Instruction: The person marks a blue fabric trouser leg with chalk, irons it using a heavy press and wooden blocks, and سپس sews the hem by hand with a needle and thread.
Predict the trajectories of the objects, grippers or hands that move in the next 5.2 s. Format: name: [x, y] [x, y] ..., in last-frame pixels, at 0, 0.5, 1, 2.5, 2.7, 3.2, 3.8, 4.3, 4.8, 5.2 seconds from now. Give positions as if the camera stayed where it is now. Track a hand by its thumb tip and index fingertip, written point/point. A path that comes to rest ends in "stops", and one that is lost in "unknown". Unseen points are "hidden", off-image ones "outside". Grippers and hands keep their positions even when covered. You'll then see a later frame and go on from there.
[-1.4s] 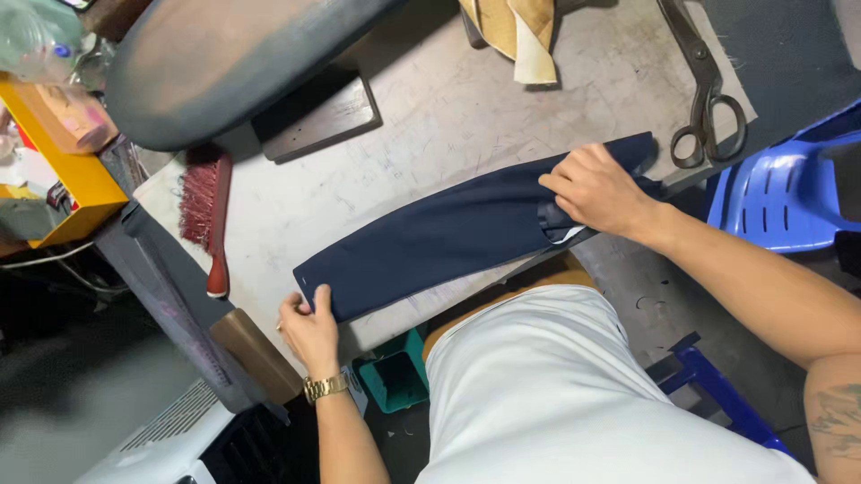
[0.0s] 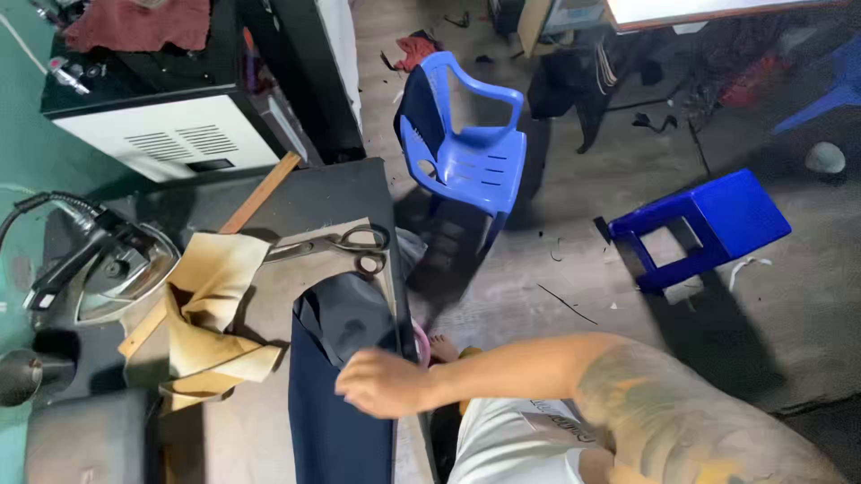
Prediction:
navy blue fabric piece: [339, 417] [341, 402] [345, 416] [359, 412] [352, 414] [356, 438] [359, 407] stops
right hand: [345, 396]/[338, 394] [358, 461]/[325, 456] [368, 475]/[348, 471] [357, 481]/[337, 467] outside [309, 406]/[300, 397] [221, 347]/[209, 338] [225, 342]/[215, 335] outside outside

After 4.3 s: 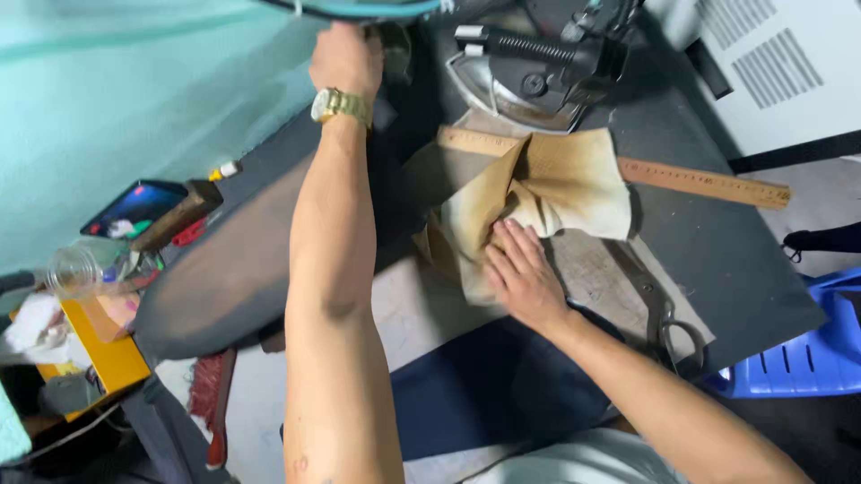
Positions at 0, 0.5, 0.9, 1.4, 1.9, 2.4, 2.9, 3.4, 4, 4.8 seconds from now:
small brown dauber: hidden [207, 396] [272, 431] [275, 433] [332, 410] [357, 394] [394, 378] [410, 373] [464, 346] [391, 377]
left hand: [370, 36]/[360, 47] [223, 397]/[210, 392] [271, 434]/[275, 421] [271, 442]/[277, 432] [331, 420]/[334, 406] [358, 405]/[358, 393] [392, 389]/[394, 377] [408, 382]/[409, 369] [460, 352]/[460, 341] [388, 385]/[386, 372]
right hand: [485, 268]/[486, 246] [326, 443]/[322, 440] [305, 475]/[298, 461] [306, 477]/[303, 461] [329, 465]/[329, 447] [366, 458]/[367, 428] [394, 440]/[398, 408] [416, 431]/[422, 405] [445, 427]/[461, 386] [445, 426]/[460, 382]

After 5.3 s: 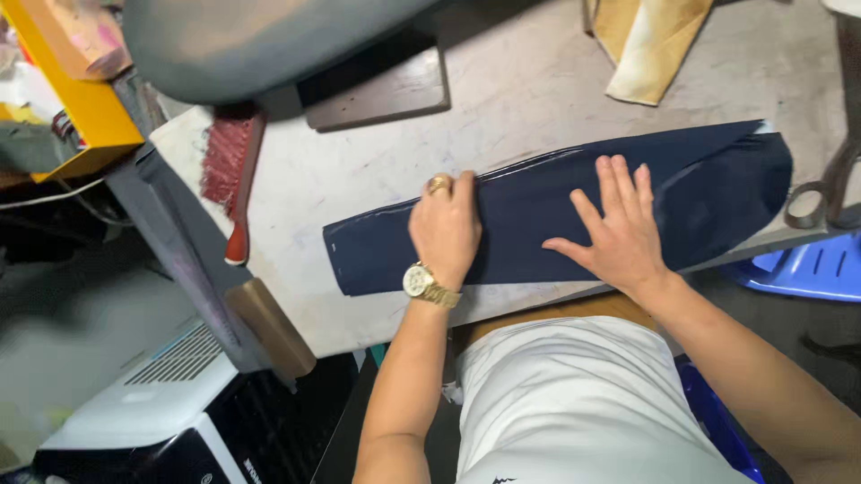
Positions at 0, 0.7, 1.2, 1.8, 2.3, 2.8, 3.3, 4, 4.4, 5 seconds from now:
navy blue fabric piece: [552, 215] [552, 215] [552, 215] [552, 215] [552, 215] [552, 215] [522, 232] [538, 221] stops
dark rectangular pressing block: [374, 83] [374, 83] [374, 83] [374, 83] [374, 83] [374, 83] [374, 83] [374, 83] [374, 83] [419, 83]
scorched beige pressing cloth: [652, 43] [652, 43] [652, 43] [652, 43] [652, 43] outside outside stops
small brown dauber: [474, 179] [292, 230] [485, 181] [564, 147] outside hidden hidden hidden hidden hidden
left hand: [466, 195]/[469, 177] [293, 235]/[296, 224] [482, 196]/[485, 183] [559, 154]/[563, 139] outside [482, 128]/[486, 107] [491, 235]/[477, 210] [566, 197]/[556, 166] [551, 202]/[545, 179] [465, 103]/[437, 70]
right hand: [544, 241]/[573, 192] [542, 244]/[573, 195] [540, 241]/[569, 193] [560, 222]/[586, 190] [644, 195]/[657, 172] [581, 23]/outside [612, 172]/[634, 139] [584, 203]/[578, 183] [570, 207]/[567, 192] [612, 141]/[604, 123]

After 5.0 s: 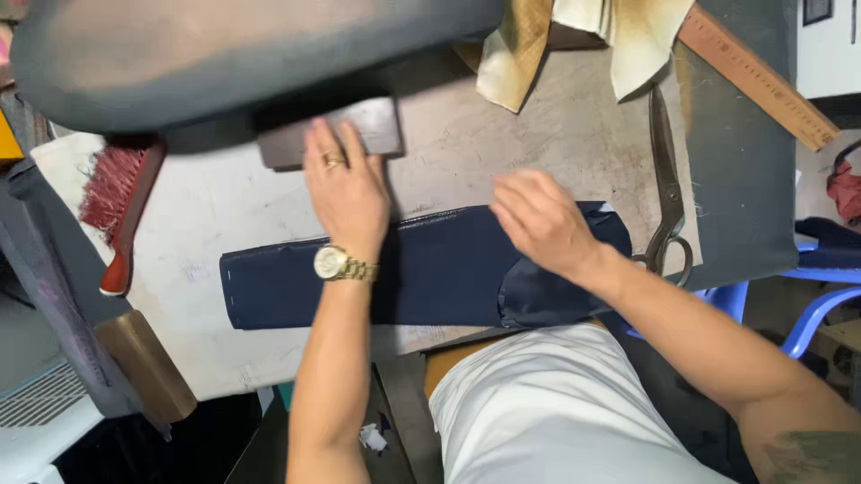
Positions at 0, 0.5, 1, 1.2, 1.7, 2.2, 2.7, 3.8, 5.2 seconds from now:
dark rectangular pressing block: [330, 134] [591, 115] stops
left hand: [373, 156]/[346, 126] [438, 263]/[439, 234] [439, 251]/[433, 223] [450, 256]/[440, 225] [444, 258]/[439, 234] [440, 248]/[437, 225] [439, 243]/[436, 221] [440, 242]/[439, 218] [429, 245]/[426, 222]
right hand: [490, 206]/[484, 190] [500, 215]/[488, 204] [449, 253]/[443, 238] [457, 259]/[442, 244] [448, 263]/[447, 251] [446, 250]/[444, 238] [449, 247]/[443, 235] [454, 242]/[448, 235] [444, 243]/[439, 241]

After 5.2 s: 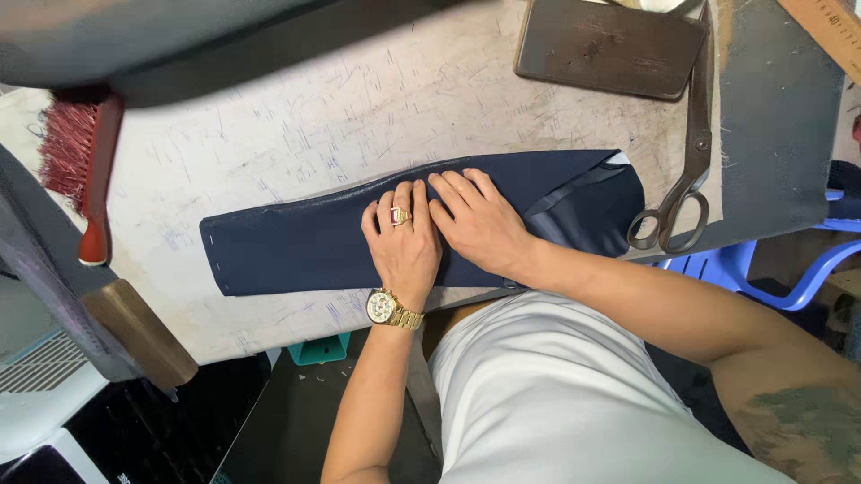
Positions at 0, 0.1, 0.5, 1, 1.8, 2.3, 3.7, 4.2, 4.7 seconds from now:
left hand: [423, 209]/[419, 184] [424, 207]/[419, 183] [425, 206]/[419, 180] [424, 206]/[420, 179] [437, 215]/[430, 177] [443, 209]/[436, 176] [443, 216]/[439, 180] [445, 213]/[441, 178] [440, 217]/[434, 184]
right hand: [439, 206]/[433, 204] [438, 206]/[432, 202] [439, 205]/[435, 200] [437, 204]/[437, 197] [444, 212]/[446, 197] [523, 106]/[527, 101] [524, 42]/outside unknown

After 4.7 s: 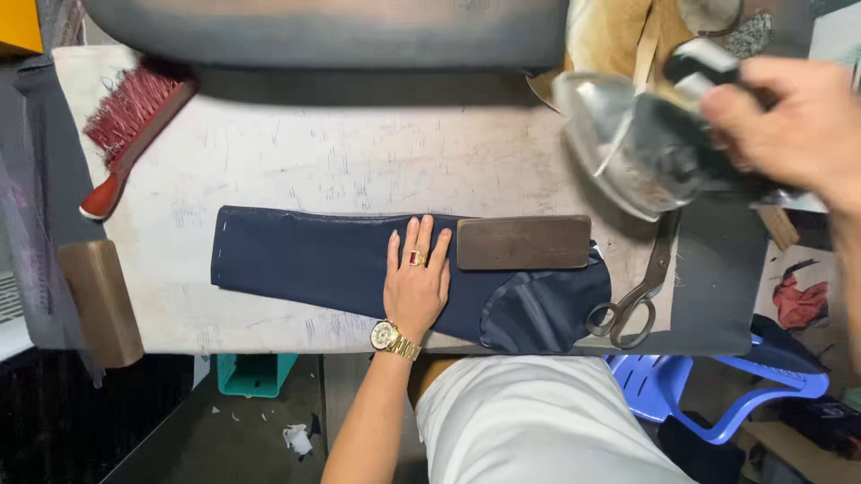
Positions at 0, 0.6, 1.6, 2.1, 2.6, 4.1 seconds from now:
steam iron with black handle: [659, 141] [526, 148] stops
left hand: [444, 259]/[449, 228] [440, 252]/[422, 220] [392, 241]/[389, 219] [390, 240]/[390, 215] [388, 240]/[389, 215] [396, 242]/[393, 215]
right hand: [712, 88]/[724, 108] [489, 202]/[533, 157] [410, 258]/[401, 240] [406, 250]/[402, 239] stops

